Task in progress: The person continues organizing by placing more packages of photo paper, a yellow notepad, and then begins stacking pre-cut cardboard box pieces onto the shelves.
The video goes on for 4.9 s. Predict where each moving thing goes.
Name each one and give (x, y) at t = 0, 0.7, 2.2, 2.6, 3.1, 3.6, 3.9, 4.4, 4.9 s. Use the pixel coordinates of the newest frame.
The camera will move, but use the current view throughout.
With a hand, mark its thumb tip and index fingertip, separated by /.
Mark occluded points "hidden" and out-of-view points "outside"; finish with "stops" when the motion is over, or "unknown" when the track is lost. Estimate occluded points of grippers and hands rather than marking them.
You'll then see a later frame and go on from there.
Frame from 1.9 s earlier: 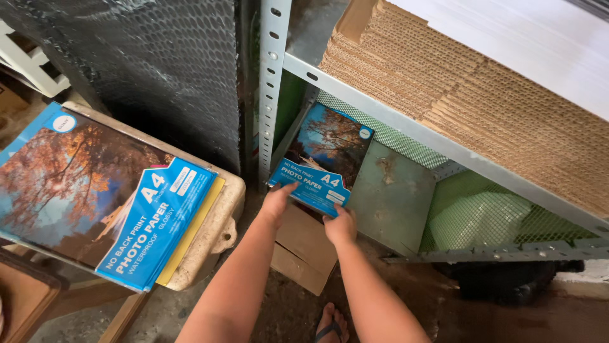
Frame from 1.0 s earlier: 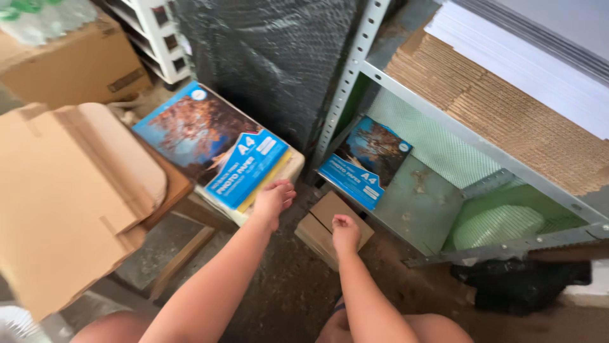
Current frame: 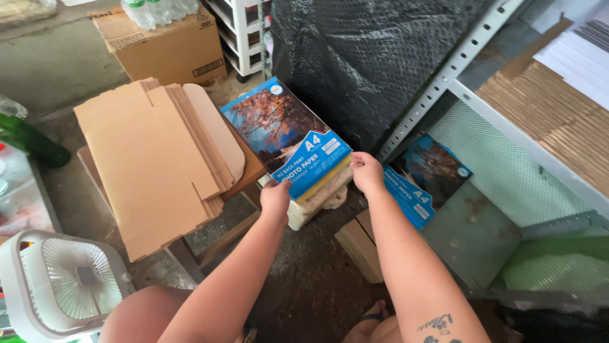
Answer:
blue photo paper pack with tree picture: (285, 137) (285, 138) (310, 153) (326, 169) (341, 187) (368, 207) (399, 232) (432, 222) (441, 211)
left hand: (292, 182)/(275, 180) (297, 181)/(279, 182) (306, 193)/(302, 193) (328, 208)/(319, 209) (344, 228)/(336, 230) (381, 258)/(370, 253) (408, 274)/(404, 272) (419, 251)/(412, 242) (422, 236)/(410, 222)
right hand: (351, 165)/(352, 156) (341, 161)/(348, 149) (367, 161)/(367, 156) (381, 171)/(382, 169) (400, 197)/(401, 192) (430, 219)/(431, 211) (464, 244)/(457, 239) (486, 259)/(488, 252) (485, 254)/(489, 248)

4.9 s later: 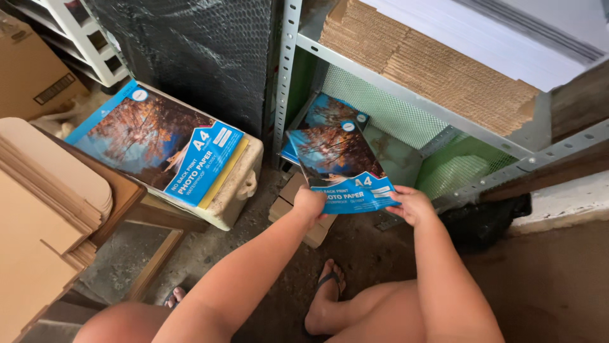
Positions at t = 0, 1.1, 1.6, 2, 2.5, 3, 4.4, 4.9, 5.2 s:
blue photo paper pack with tree picture: (341, 169) (328, 139) (324, 136) (324, 134) (323, 131) (322, 139) stops
left hand: (325, 201)/(314, 191) (296, 151)/(290, 152) (295, 153)/(284, 159) (298, 143)/(288, 150) (302, 138)/(288, 147) (296, 175)/(295, 180) (181, 204)/(170, 202) (189, 197)/(177, 198) (188, 192)/(172, 199)
right hand: (389, 193)/(392, 186) (353, 180)/(358, 180) (336, 181)/(341, 177) (330, 184)/(340, 175) (333, 182)/(336, 173) (323, 184)/(330, 179) (240, 155)/(241, 143) (212, 169)/(215, 144) (211, 167)/(217, 133)

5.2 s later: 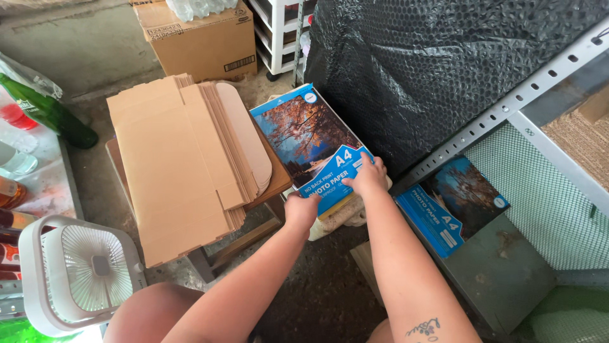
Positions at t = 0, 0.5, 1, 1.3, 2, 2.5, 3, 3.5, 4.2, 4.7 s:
blue photo paper pack with tree picture: (311, 149) (311, 147) (310, 146) (310, 146) (313, 149) (320, 161) (334, 174) (350, 192) (366, 216) (381, 243)
left hand: (327, 197)/(307, 195) (330, 197)/(306, 192) (330, 194)/(306, 190) (323, 194)/(302, 192) (308, 200)/(296, 208) (310, 207)/(305, 219) (326, 223)/(316, 225) (354, 238)/(343, 239) (338, 250)/(333, 251) (346, 266)/(344, 267)
right hand: (344, 181)/(362, 153) (345, 180)/(373, 155) (345, 179)/(372, 157) (348, 177)/(372, 156) (369, 161)/(375, 161) (374, 176)/(381, 169) (386, 194)/(390, 186) (403, 207)/(412, 203) (417, 258)/(416, 246) (430, 299)/(428, 279)

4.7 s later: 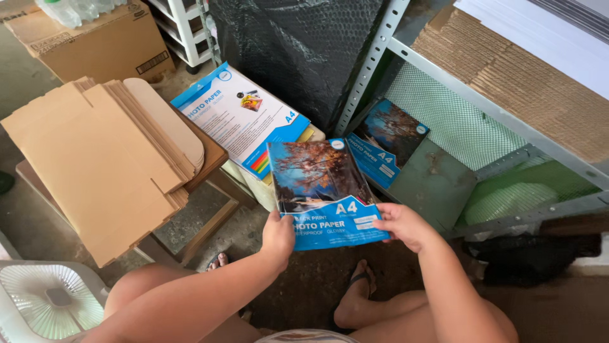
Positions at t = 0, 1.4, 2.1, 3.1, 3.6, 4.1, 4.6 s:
blue photo paper pack with tree picture: (324, 194) (390, 173) (391, 156) (387, 145) (382, 145) stops
left hand: (290, 220)/(290, 222) (348, 176)/(347, 179) (348, 164)/(348, 167) (361, 143)/(347, 145) (362, 136)/(348, 144) (357, 124)/(345, 138) (357, 135)/(341, 145)
right hand: (370, 225)/(367, 210) (416, 219)/(419, 209) (408, 199)/(420, 191) (400, 177)/(413, 173) (395, 175)/(405, 174) (388, 181)/(406, 172) (387, 176)/(396, 171)

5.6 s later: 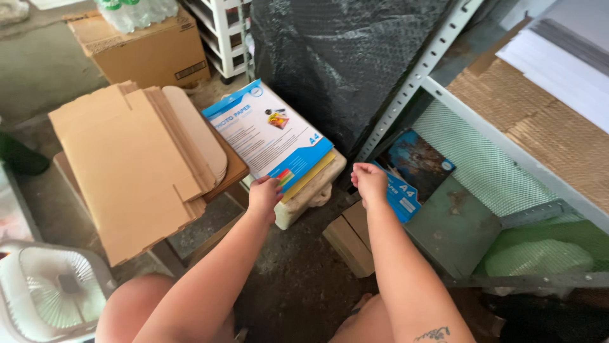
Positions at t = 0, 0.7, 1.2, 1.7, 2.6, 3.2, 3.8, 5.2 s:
white and blue photo paper pack: (267, 136) (269, 138) (268, 137) (269, 137) (283, 150) (299, 166) (330, 186) (411, 189)
left hand: (279, 181)/(269, 180) (276, 178)/(263, 180) (272, 177)/(266, 180) (273, 176)/(262, 181) (281, 192)/(278, 199) (305, 208)/(298, 206) (346, 233)/(343, 227) (392, 219)/(385, 216)
right hand: (355, 168)/(355, 166) (323, 148)/(332, 145) (320, 145)/(332, 145) (315, 147)/(324, 145) (329, 164)/(341, 155) (357, 172)/(360, 166) (396, 193)/(396, 186) (445, 239)/(449, 232)

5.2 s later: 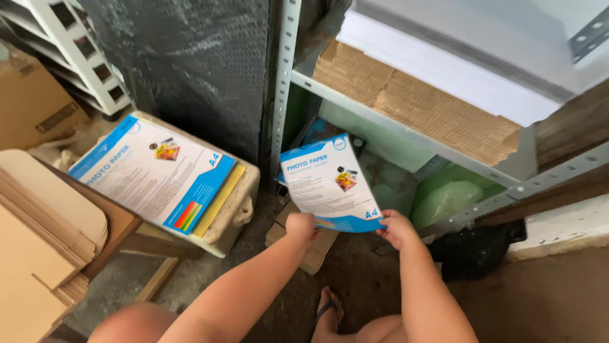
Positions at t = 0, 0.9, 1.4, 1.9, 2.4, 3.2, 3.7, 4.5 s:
white and blue photo paper pack: (330, 185) (340, 176) (335, 160) (332, 154) (330, 158) (327, 157) (325, 164) (325, 164)
left hand: (318, 225)/(313, 223) (305, 207)/(299, 203) (283, 185)/(283, 181) (300, 178)/(285, 161) (305, 186)/(294, 168) (303, 194)/(293, 187) (271, 216)/(269, 214) (168, 238)/(152, 236)
right hand: (379, 220)/(381, 211) (370, 224)/(375, 216) (347, 216)/(355, 211) (344, 203)/(351, 198) (343, 199)/(356, 194) (338, 199)/(345, 195) (319, 204)/(320, 200) (238, 183)/(241, 175)

